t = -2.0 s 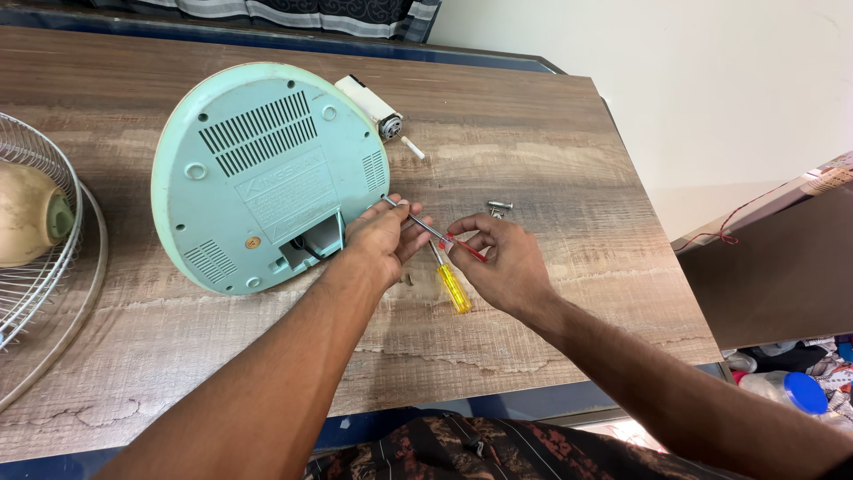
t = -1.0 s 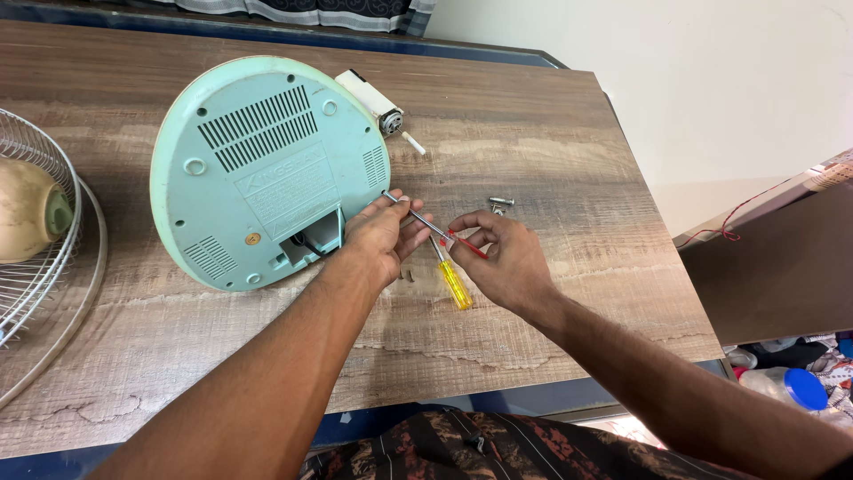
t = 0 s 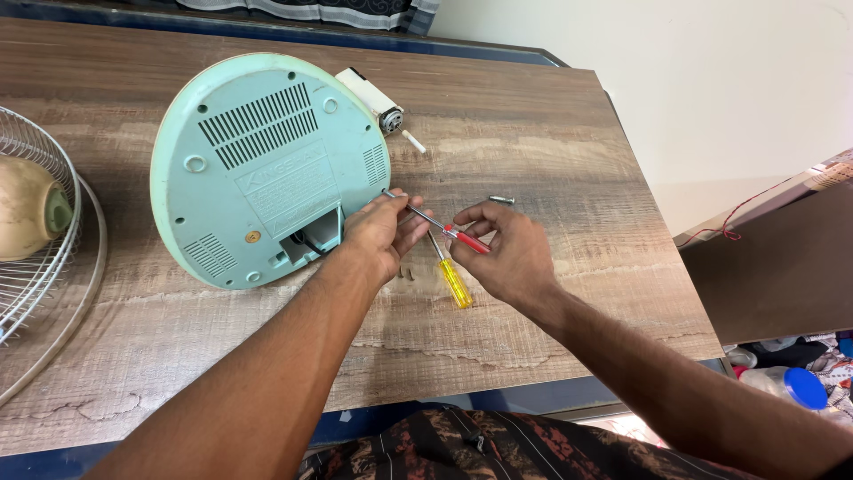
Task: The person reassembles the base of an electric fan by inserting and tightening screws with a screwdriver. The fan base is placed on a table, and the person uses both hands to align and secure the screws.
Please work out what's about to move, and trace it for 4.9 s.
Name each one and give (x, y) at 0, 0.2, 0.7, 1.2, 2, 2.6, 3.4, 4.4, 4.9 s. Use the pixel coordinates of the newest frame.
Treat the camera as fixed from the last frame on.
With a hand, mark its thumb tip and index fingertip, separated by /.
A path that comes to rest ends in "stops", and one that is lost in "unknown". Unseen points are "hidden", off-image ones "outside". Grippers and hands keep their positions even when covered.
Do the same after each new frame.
right hand: (458, 249)/(464, 227) (463, 246)/(463, 223) (465, 235)/(465, 216) (465, 235)/(463, 223) (465, 239)/(463, 224) (463, 238)/(463, 223) (474, 223)/(474, 209) (470, 243)/(472, 221) (469, 238)/(471, 222)

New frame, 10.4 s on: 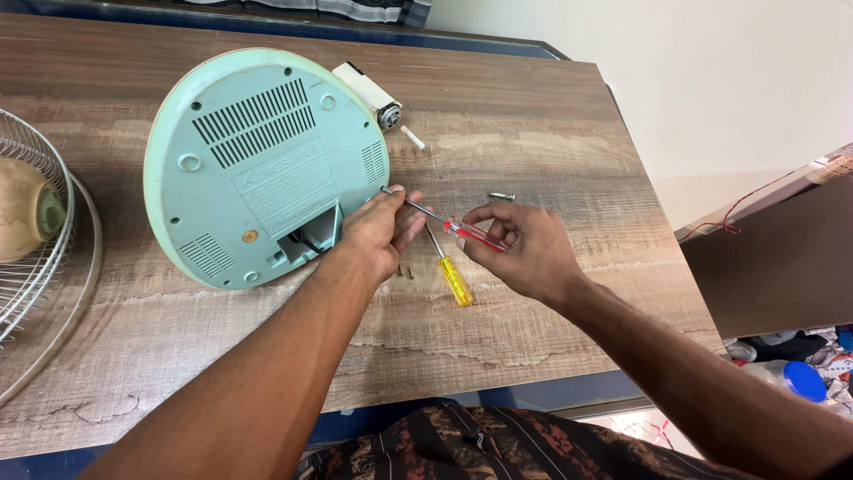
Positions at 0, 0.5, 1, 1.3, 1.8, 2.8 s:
red-handled screwdriver: (450, 224) (450, 214) stops
right hand: (466, 247)/(472, 228) (467, 238)/(478, 216) (477, 234)/(474, 215) (471, 234)/(461, 212) (467, 214)/(468, 204) (472, 225)/(471, 208)

